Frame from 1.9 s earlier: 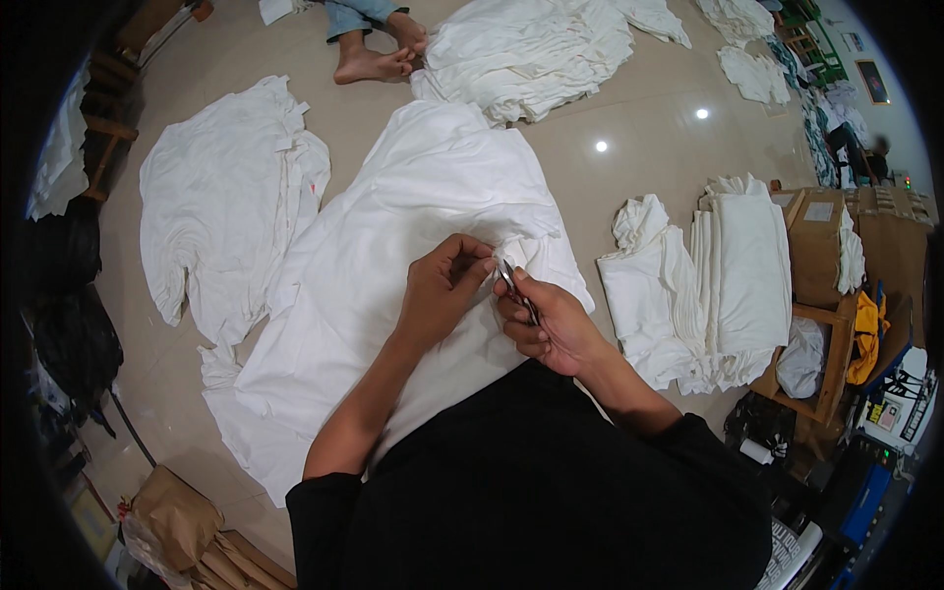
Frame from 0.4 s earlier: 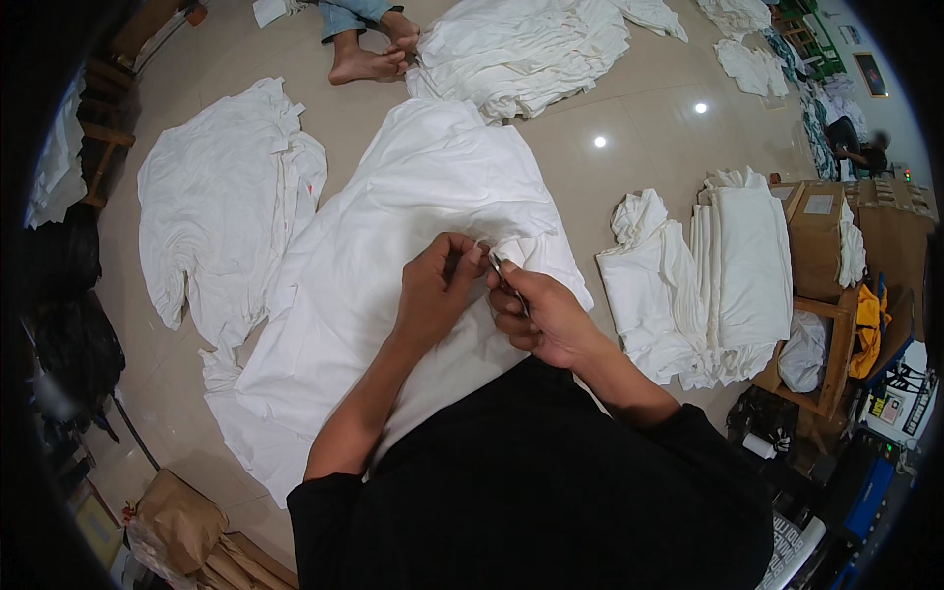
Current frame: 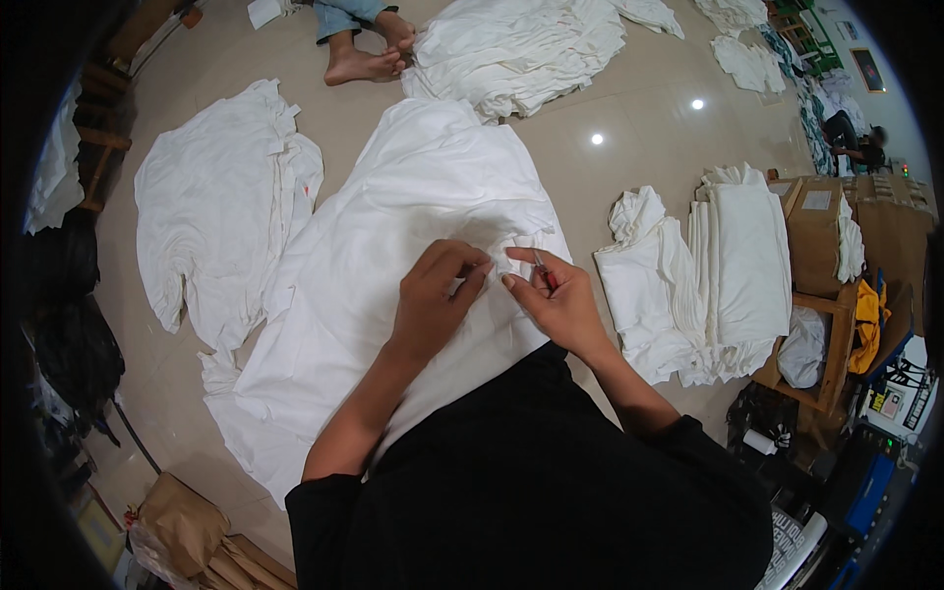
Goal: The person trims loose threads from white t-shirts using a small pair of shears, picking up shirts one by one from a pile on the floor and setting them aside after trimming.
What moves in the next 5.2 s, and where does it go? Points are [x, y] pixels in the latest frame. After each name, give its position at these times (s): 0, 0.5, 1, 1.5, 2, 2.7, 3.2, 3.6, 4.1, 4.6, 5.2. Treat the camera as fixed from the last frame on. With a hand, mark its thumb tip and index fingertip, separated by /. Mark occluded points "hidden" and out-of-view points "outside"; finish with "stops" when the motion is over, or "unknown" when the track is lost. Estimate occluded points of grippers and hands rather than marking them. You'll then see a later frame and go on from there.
small red-handled shears: [541, 271] [537, 265] [535, 259] [535, 259] [534, 258] [571, 236] [475, 213] [474, 223] [471, 233] [400, 159] [441, 123]
white t-shirt with red label: [398, 280] [399, 282] [399, 282] [399, 283] [398, 282] [419, 303] [419, 303] [419, 303] [419, 303] [406, 284] [407, 290]
left hand: [481, 267]/[478, 260] [486, 271]/[488, 263] [475, 257]/[475, 259] [489, 273]/[493, 265] [459, 247]/[468, 252] [303, 460]/[306, 457] [369, 454]/[374, 456] [366, 431]/[342, 431] [358, 433]/[346, 433] [269, 318]/[259, 314] [250, 322]/[242, 325]
right hand: [518, 272]/[512, 273] [514, 267]/[504, 279] [514, 262]/[510, 274] [515, 263]/[516, 280] [514, 261]/[509, 272] [552, 238]/[545, 244] [452, 227]/[451, 225] [450, 241]/[454, 237] [446, 251]/[458, 261] [400, 165]/[396, 154] [436, 124]/[437, 118]

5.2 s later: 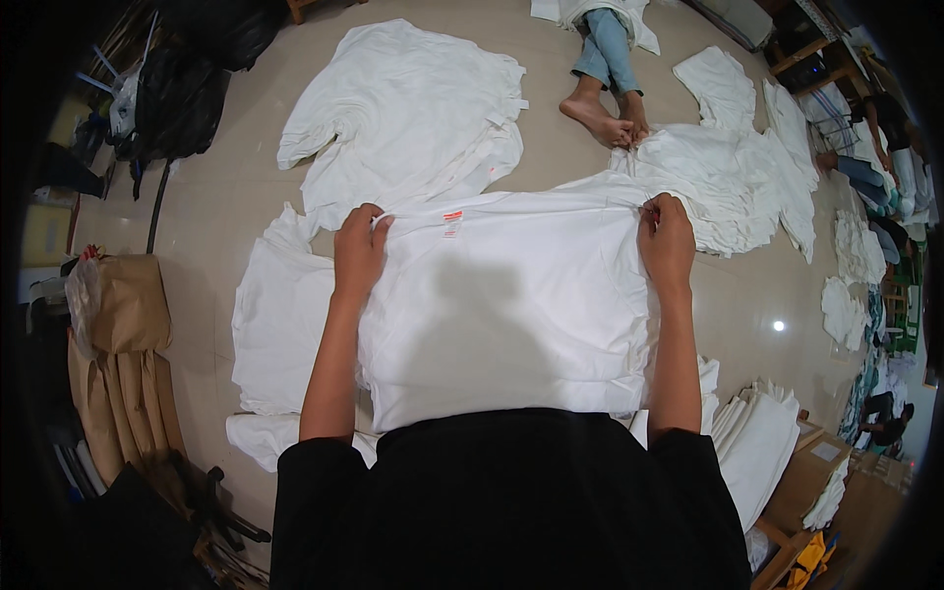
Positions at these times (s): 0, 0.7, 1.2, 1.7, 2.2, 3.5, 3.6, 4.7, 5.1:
small red-handled shears: [652, 215] [489, 201] [480, 220] [495, 264] [496, 273] [466, 313] [466, 313] [538, 238] [543, 227]
white t-shirt with red label: [504, 307] [494, 314] [489, 315] [485, 334] [484, 336] [493, 317] [494, 318] [508, 333] [505, 324]
left hand: [391, 220]/[381, 216] [440, 234]/[438, 227] [423, 236]/[423, 223] [451, 290]/[454, 279] [442, 293]/[440, 289] [419, 282]/[422, 290] [419, 283]/[422, 291] [476, 279]/[467, 280] [514, 222]/[511, 227]
right hand: [648, 213]/[652, 210] [487, 204]/[487, 200] [456, 233]/[464, 240] [471, 279]/[473, 288] [473, 285]/[478, 288] [460, 285]/[453, 313] [460, 285]/[453, 313] [528, 239]/[538, 234] [522, 233]/[538, 226]

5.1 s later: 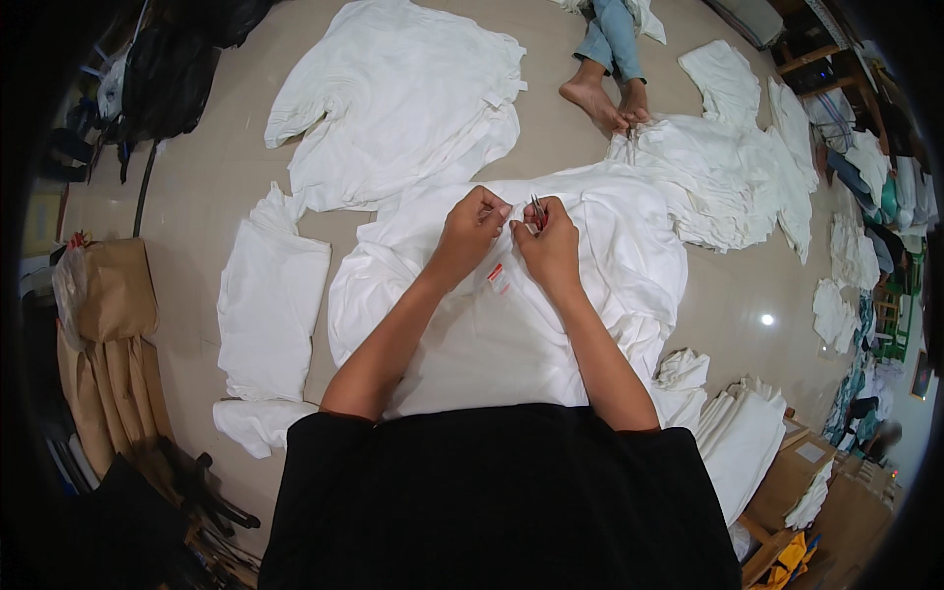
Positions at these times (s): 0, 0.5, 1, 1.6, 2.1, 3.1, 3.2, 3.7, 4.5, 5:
small red-handled shears: [538, 215] [555, 230] [563, 235] [567, 248] [572, 260] [552, 289] [546, 287] [547, 288] [571, 282] [581, 270]
white t-shirt with red label: [494, 310] [500, 314] [504, 318] [507, 317] [511, 318] [508, 322] [505, 324] [505, 326] [510, 327] [514, 324]
left hand: [508, 209]/[505, 213] [513, 222]/[511, 223] [513, 223]/[513, 228] [519, 230]/[516, 234] [525, 242]/[528, 244] [526, 244]/[526, 243] [526, 249]/[527, 247] [528, 257]/[530, 253] [520, 246]/[526, 258] [524, 245]/[524, 247]
right hand: [516, 220]/[533, 213] [522, 234]/[541, 228] [528, 239]/[544, 234] [531, 251]/[552, 238] [538, 260]/[555, 251] [562, 263]/[536, 278] [555, 265]/[529, 282] [555, 262]/[534, 279] [541, 271]/[565, 250] [559, 265]/[551, 265]

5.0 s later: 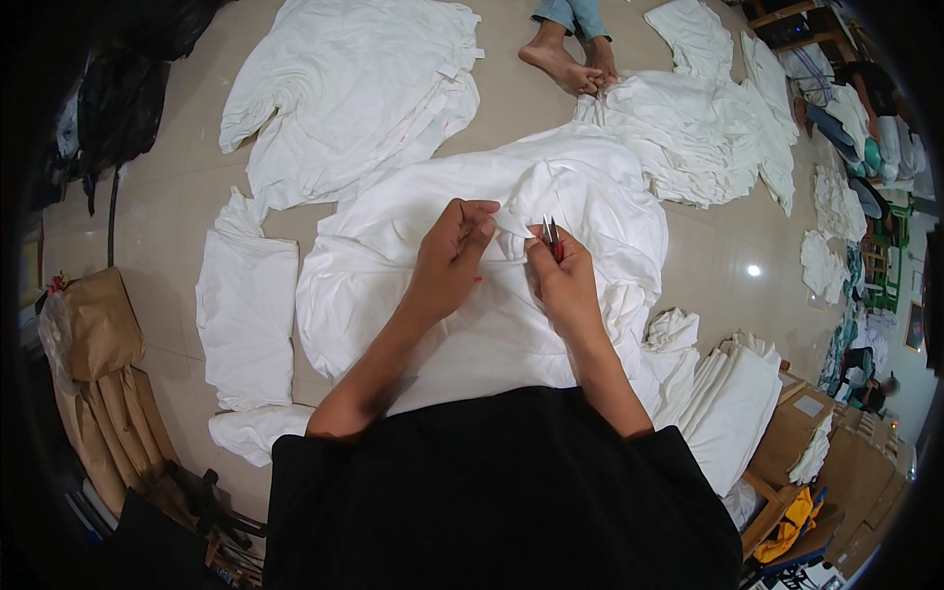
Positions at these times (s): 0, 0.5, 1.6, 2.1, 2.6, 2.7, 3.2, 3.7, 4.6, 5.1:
small red-handled shears: [553, 242] [561, 246] [520, 282] [520, 280] [561, 264] [547, 257] [543, 250] [447, 300] [476, 263] [474, 259]
white t-shirt with red label: [487, 307] [489, 311] [480, 316] [480, 317] [490, 312] [489, 313] [463, 316] [437, 328] [432, 321] [426, 318]
left hand: [487, 222]/[488, 224] [500, 241]/[502, 232] [493, 236]/[496, 239] [494, 241]/[497, 244] [484, 236]/[488, 245] [481, 238]/[485, 245] [382, 265]/[383, 261] [367, 305]/[372, 300] [390, 317]/[396, 310] [381, 285]/[385, 278]
right hand: [529, 240]/[521, 239] [525, 239]/[526, 237] [528, 255]/[499, 280] [522, 253]/[501, 278] [521, 252]/[527, 251] [509, 251]/[527, 242] [535, 246]/[537, 232] [449, 299]/[448, 287] [433, 271]/[460, 263] [434, 264]/[457, 256]

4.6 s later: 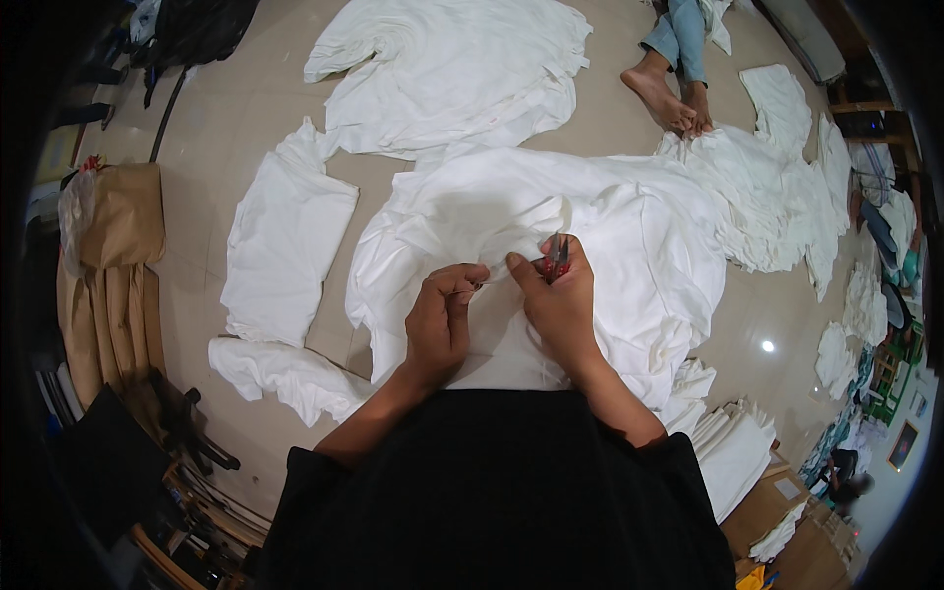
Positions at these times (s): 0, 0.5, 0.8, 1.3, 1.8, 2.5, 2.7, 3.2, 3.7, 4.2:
left hand: [458, 287]/[465, 282] [458, 253]/[462, 247] [472, 252]/[472, 247] [483, 253]/[488, 243] [479, 236]/[486, 242] [482, 251]/[485, 244] [484, 246]/[481, 247] [476, 241]/[479, 245] [483, 256]/[486, 246] [478, 249]/[481, 248]
right hand: [513, 254]/[540, 254] [518, 248]/[540, 247] [519, 247]/[536, 244] stops

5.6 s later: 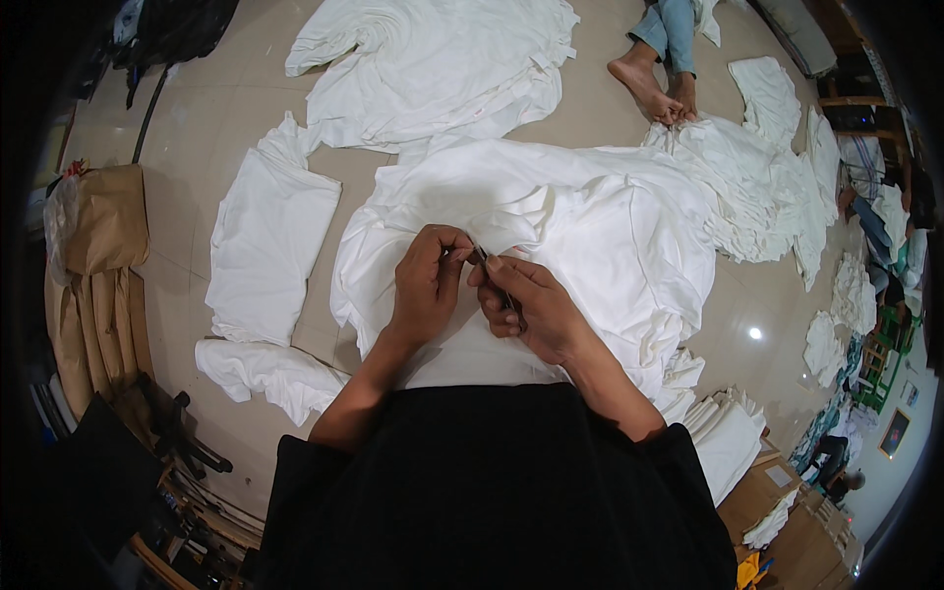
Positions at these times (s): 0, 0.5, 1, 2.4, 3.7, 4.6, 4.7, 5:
small red-handled shears: [491, 273] [489, 268] [485, 267] [631, 232] [734, 282] [779, 298] [796, 283] [864, 308]
white t-shirt with red label: [472, 302] [472, 303] [472, 304] [470, 273] [531, 266] [609, 222] [622, 207] [684, 196]
left hand: [458, 250]/[463, 245] [460, 250]/[463, 245] [460, 249]/[462, 247] [324, 323]/[324, 324] [372, 150]/[363, 140] [281, 138]/[291, 156] [272, 111]/[284, 130] [167, 111]/[183, 111]
right hand: [494, 259]/[476, 286] [492, 257]/[480, 282] [486, 261]/[473, 284] [605, 210]/[607, 239] [724, 261]/[733, 262] [777, 272]/[768, 278] [792, 254]/[782, 262] [858, 273]/[853, 270]

